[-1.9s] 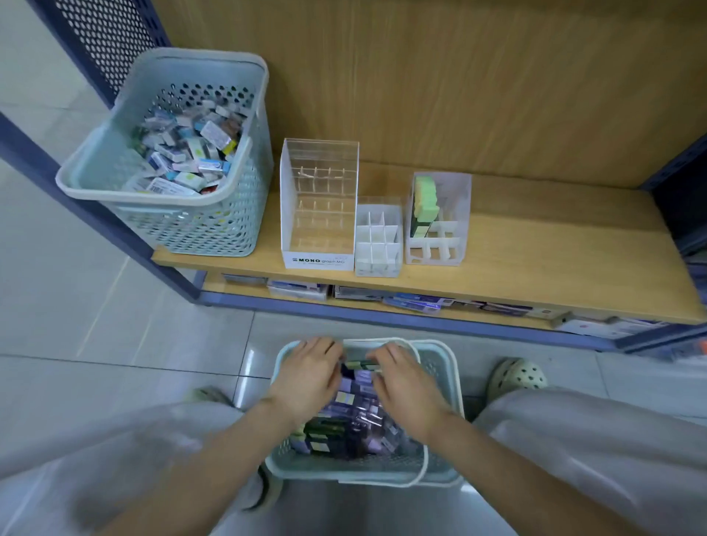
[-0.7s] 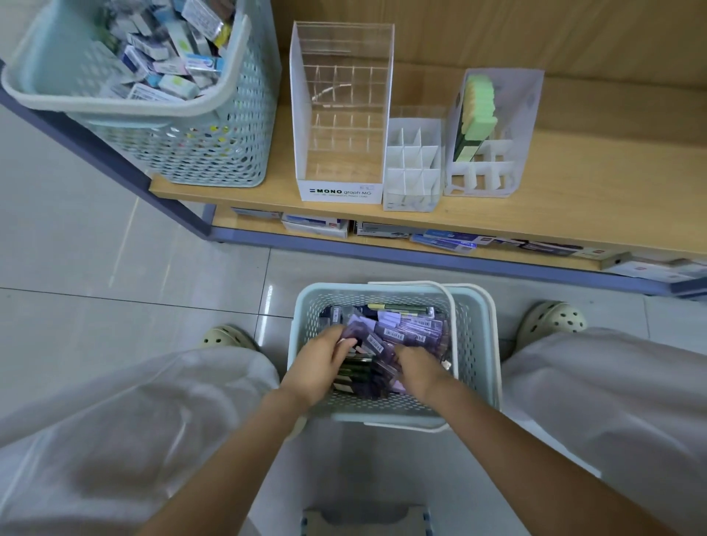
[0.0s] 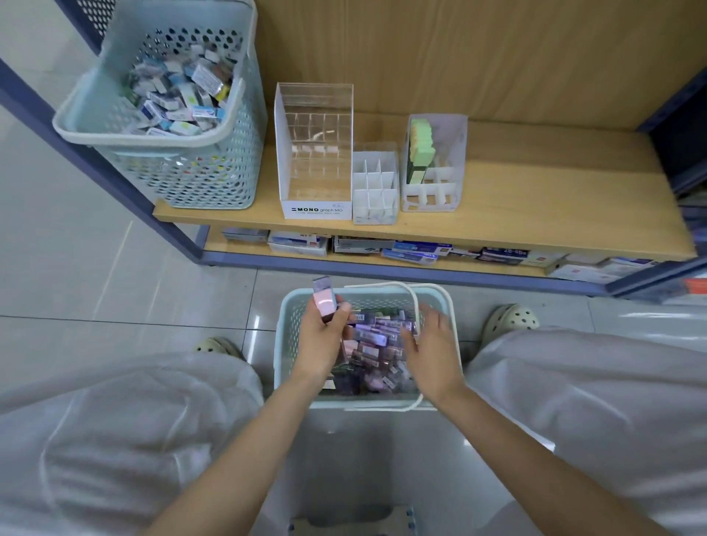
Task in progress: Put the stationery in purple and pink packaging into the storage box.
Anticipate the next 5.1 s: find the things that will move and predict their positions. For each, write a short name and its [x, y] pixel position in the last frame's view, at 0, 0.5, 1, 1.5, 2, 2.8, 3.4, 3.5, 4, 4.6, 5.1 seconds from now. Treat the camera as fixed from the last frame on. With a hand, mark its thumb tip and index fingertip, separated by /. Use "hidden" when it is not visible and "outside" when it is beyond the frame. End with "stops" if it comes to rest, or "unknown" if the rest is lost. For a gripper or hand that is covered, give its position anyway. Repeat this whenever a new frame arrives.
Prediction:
pink-capped lead refill case: [325, 302] [300, 297] [353, 282] [406, 273] [458, 168] [444, 127] [436, 134] stops
purple-capped lead refill case: [321, 285] [281, 258] [317, 278] [371, 229] [407, 204] [392, 154] [404, 170] [405, 169] [451, 140] [464, 115] [451, 140]
left hand: [344, 302]/[344, 306] [301, 282]/[307, 277] [331, 267]/[336, 264] [399, 234]/[397, 229] [435, 196]/[442, 207] [397, 148]/[411, 137] [401, 170]/[402, 165] [407, 167]/[405, 158] [464, 132]/[451, 99] [436, 132]/[437, 104] [435, 131]/[437, 106]
right hand: [406, 328]/[416, 307] [329, 344]/[319, 321] [350, 303]/[352, 294] [397, 273]/[395, 253] [454, 149]/[482, 121] [455, 113]/[448, 114] [440, 126]/[444, 110] [448, 114]/[446, 104] [447, 122]/[443, 113] [467, 98]/[472, 92] [459, 125]/[454, 119]

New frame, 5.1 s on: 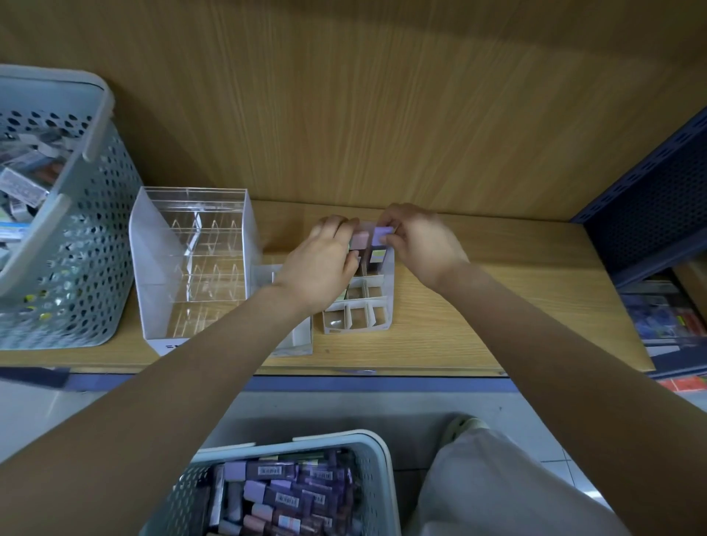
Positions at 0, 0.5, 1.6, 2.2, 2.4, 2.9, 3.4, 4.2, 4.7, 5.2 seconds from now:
purple-capped lead refill case: hidden hidden hidden hidden hidden [325, 482] [286, 520] outside [409, 251] [379, 253]
purple-capped lead refill case: hidden hidden hidden hidden hidden [344, 458] [329, 485] outside [262, 318] [276, 290]
purple-capped lead refill case: hidden hidden hidden hidden hidden hidden hidden outside [237, 312] [255, 286]
purple-capped lead refill case: hidden hidden hidden hidden hidden [265, 492] [263, 494] [252, 505] [237, 257] [255, 240]
left hand: [355, 244]/[358, 212] [356, 246]/[357, 214] [244, 532]/[255, 486] [262, 506]/[266, 494] [268, 533]/[277, 491] [273, 509]/[271, 499] [276, 519]/[303, 512] outside [284, 297]/[275, 306] [295, 272]/[286, 275]
right hand: [385, 234]/[379, 226] [400, 243]/[384, 221] [307, 507]/[315, 453] [350, 511]/[344, 471] [344, 508]/[340, 479] [339, 505]/[351, 481] outside outside [416, 237]/[425, 226] [391, 242]/[384, 229]

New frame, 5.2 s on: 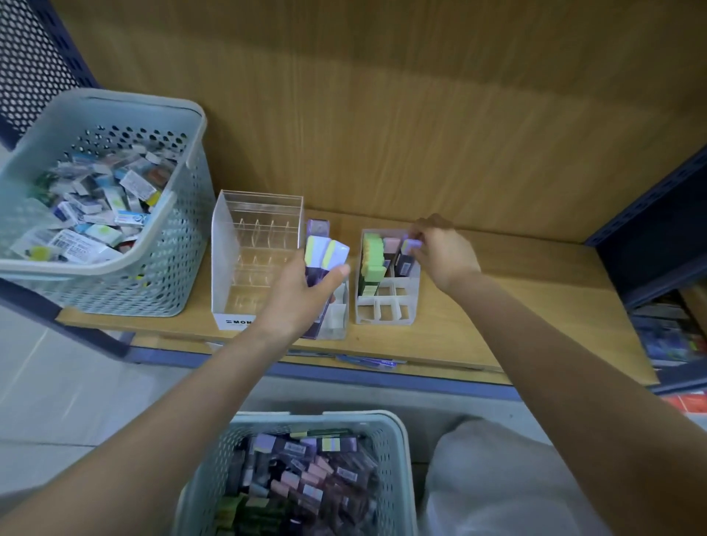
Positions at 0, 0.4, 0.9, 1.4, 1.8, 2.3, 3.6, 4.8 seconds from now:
purple-capped lead refill case: [330, 272] [335, 288] [350, 278] [417, 246] [408, 259] [406, 250] stops
purple-capped lead refill case: [315, 267] [319, 275] [324, 289] [308, 288] [323, 288] [333, 309] [420, 250] [406, 257]
purple-capped lead refill case: [318, 232] [321, 248] [329, 253] [306, 253] [321, 253] [332, 257] [350, 290] [356, 311]
left hand: [346, 259]/[340, 260] [351, 270]/[349, 275] [350, 270]/[347, 290] [308, 279]/[319, 276] [324, 278]/[334, 278] [330, 279]/[349, 276] [353, 300]/[352, 294] [365, 301]/[362, 293]
right hand: [418, 246]/[412, 236] [423, 245]/[408, 219] [359, 256]/[360, 257] [438, 232]/[431, 225] [428, 249]/[415, 240] [413, 241]/[400, 225] [433, 242]/[428, 238] [425, 252]/[408, 234]

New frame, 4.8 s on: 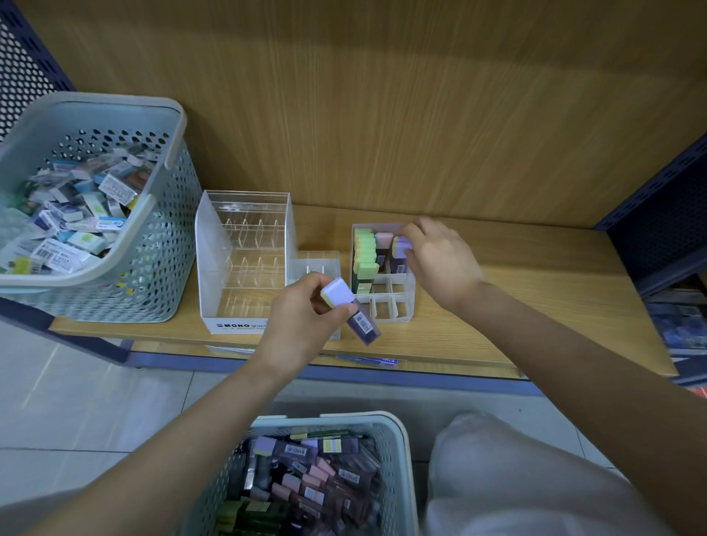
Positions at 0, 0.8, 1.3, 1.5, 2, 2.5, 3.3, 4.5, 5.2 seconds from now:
purple-capped lead refill case: [350, 311] [419, 245] [401, 262] [407, 255] [404, 263] [401, 265] stops
pink-capped lead refill case: hidden hidden hidden hidden hidden hidden hidden [342, 473] [311, 473]
left hand: [353, 301]/[349, 293] [365, 255]/[369, 236] [370, 257]/[373, 230] [371, 255]/[373, 228] [372, 255]/[374, 231] [360, 264]/[373, 232] [272, 512]/[280, 486] [278, 464]/[272, 473] [304, 511]/[324, 474]
right hand: [419, 246]/[401, 228] [430, 231]/[422, 225] [409, 243]/[400, 238] [414, 237]/[403, 228] [428, 266]/[413, 248] [432, 282]/[415, 253] [330, 492]/[332, 454] [354, 482]/[356, 455] [313, 494]/[306, 461]

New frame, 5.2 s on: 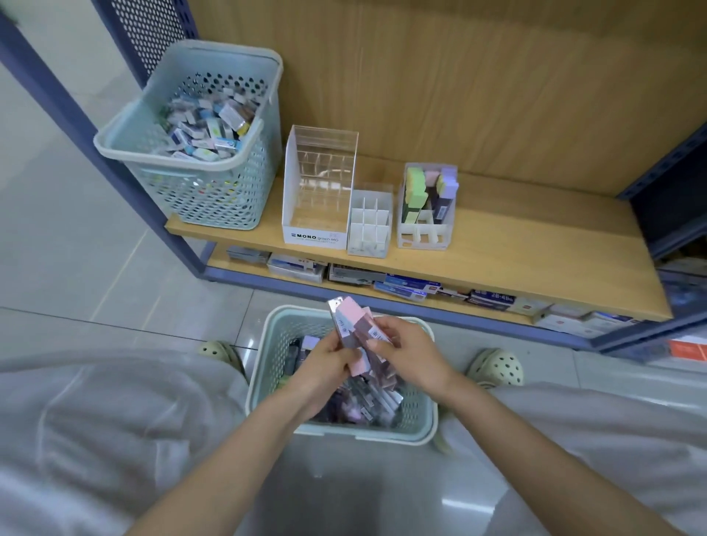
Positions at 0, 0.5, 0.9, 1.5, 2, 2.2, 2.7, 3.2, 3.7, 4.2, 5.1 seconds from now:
pink-capped lead refill case: [367, 325] [394, 305] [454, 236] [438, 171] [430, 173] [433, 182] [432, 178] [431, 174] stops
pink-capped lead refill case: hidden [377, 334] [377, 250] [381, 205] [378, 206] [378, 206] [384, 212] [431, 177] [439, 169] [431, 187] hidden
pink-capped lead refill case: hidden hidden [372, 278] [375, 230] [373, 231] [372, 230] [374, 226] [377, 214] [375, 217] [380, 215] [418, 194]
pink-capped lead refill case: [347, 336] [352, 313] [353, 225] [361, 183] [360, 184] [359, 185] [362, 186] [360, 183] [360, 187] [366, 185] [382, 178]
left hand: [359, 352]/[375, 331] [375, 320]/[379, 310] [380, 233]/[381, 222] [383, 190]/[384, 183] [380, 193]/[379, 190] [379, 193]/[379, 192] [387, 195]/[382, 191] [378, 191]/[379, 192] [375, 194]/[377, 196] [380, 194]/[382, 195] [393, 192]/[402, 186]
right hand: [368, 338]/[362, 321] [391, 322]/[382, 312] [439, 228]/[442, 230] [447, 158]/[445, 160] [431, 165]/[430, 164] [433, 173]/[428, 171] [412, 154]/[408, 145] [442, 159]/[444, 151] [445, 157]/[444, 160] [436, 177]/[429, 169] [421, 171]/[419, 163]

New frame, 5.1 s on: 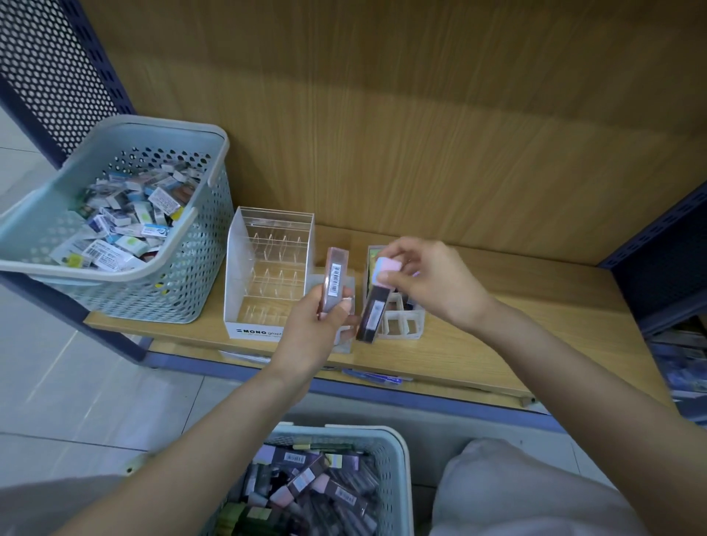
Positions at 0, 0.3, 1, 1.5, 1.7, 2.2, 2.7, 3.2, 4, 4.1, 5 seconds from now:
pink-capped lead refill case: [377, 300] [411, 262] [401, 271] [397, 273] [397, 273] hidden hidden hidden hidden [398, 268] [398, 268]
pink-capped lead refill case: [334, 282] [326, 302] [336, 309] [344, 315] [344, 315] [396, 280] [405, 282] [400, 286] [396, 288] stops
left hand: [347, 297]/[358, 292] [322, 317]/[323, 309] [329, 317]/[334, 316] [341, 316]/[338, 312] [345, 309]/[340, 301] [382, 277]/[379, 275] [378, 285]/[387, 263] [378, 282]/[387, 263] [373, 281]/[385, 255] [366, 291]/[382, 266] [295, 489]/[305, 462]
right hand: [379, 273]/[377, 263] [422, 242]/[422, 237] [401, 259]/[399, 255] [404, 269]/[395, 265] [406, 259]/[394, 245] [401, 267]/[397, 259] [407, 272]/[403, 267] [401, 274]/[401, 267] [422, 311]/[406, 276] [411, 313]/[399, 286] [333, 500]/[341, 472]

